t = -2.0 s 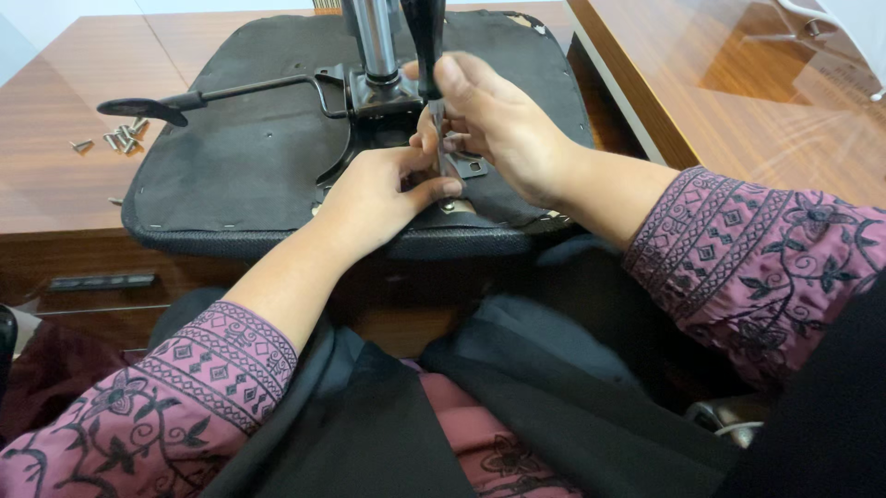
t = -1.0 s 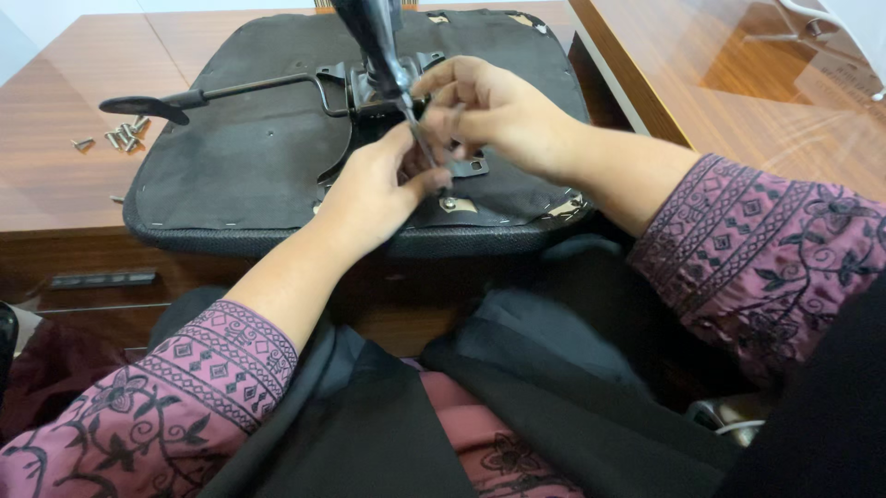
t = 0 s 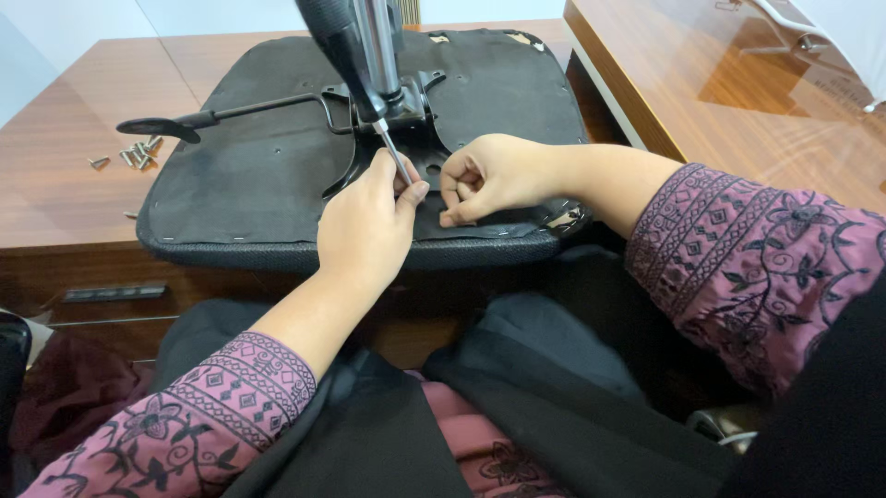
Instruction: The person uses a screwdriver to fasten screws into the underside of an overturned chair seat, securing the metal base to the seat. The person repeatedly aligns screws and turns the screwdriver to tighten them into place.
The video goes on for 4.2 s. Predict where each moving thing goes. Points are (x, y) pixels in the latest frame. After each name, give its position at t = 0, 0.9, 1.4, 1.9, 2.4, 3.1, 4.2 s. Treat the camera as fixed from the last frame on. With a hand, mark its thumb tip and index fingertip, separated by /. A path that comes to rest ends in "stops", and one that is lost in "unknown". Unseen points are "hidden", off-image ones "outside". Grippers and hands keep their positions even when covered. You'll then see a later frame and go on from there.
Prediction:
right hand: (452, 224)/(464, 216) (448, 224)/(460, 215) (452, 225)/(445, 222) (451, 226)/(452, 222) (447, 225)/(462, 219) (458, 222)/(447, 221) (447, 225)/(436, 222)

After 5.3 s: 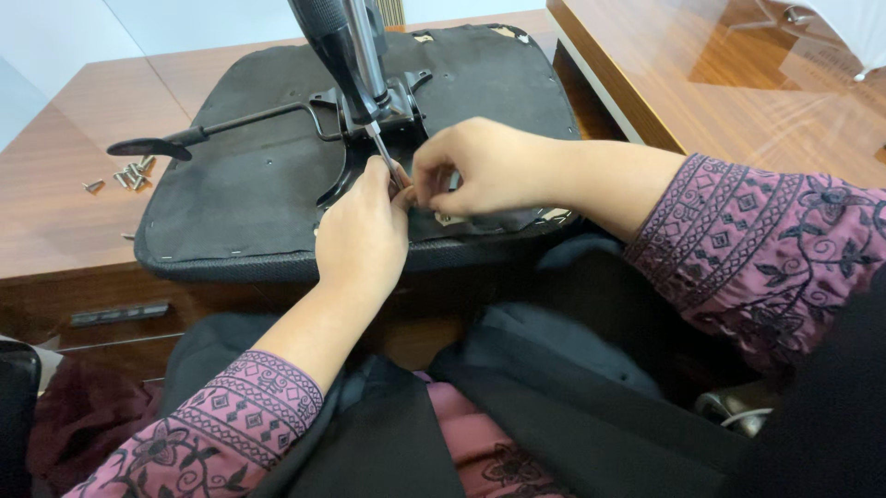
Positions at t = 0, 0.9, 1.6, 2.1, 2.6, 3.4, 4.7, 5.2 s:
right hand: (434, 208)/(428, 202) (437, 227)/(448, 211) (437, 223)/(450, 210) (436, 225)/(455, 209) (435, 210)/(452, 196) (442, 227)/(438, 218) (442, 214)/(424, 213) (446, 220)/(422, 217)

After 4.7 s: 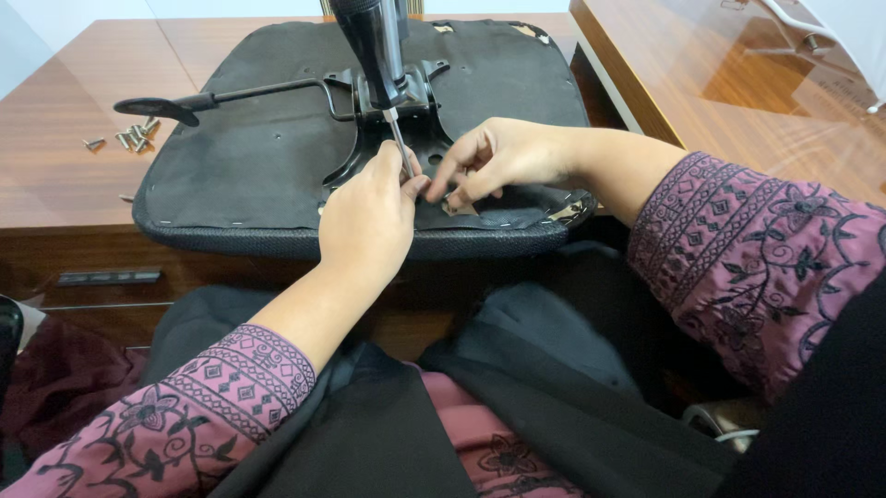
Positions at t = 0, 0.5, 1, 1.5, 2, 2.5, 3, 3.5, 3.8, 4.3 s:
right hand: (457, 204)/(438, 202) (460, 210)/(436, 205) (457, 210)/(441, 204) (462, 206)/(442, 205) (467, 195)/(433, 193) (454, 210)/(444, 205) (443, 210)/(455, 207) (458, 194)/(437, 179) (451, 215)/(450, 196) (450, 202)/(455, 197)

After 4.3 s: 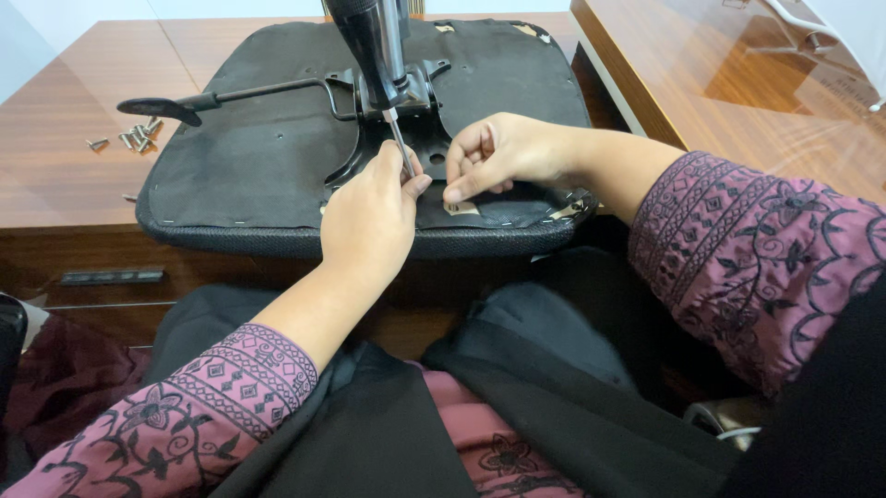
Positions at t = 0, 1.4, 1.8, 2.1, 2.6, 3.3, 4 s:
right hand: (451, 200)/(456, 196) (452, 212)/(449, 206) (462, 210)/(453, 215) (449, 212)/(465, 195) (448, 208)/(443, 202) (448, 217)/(473, 190) (471, 206)/(443, 207)

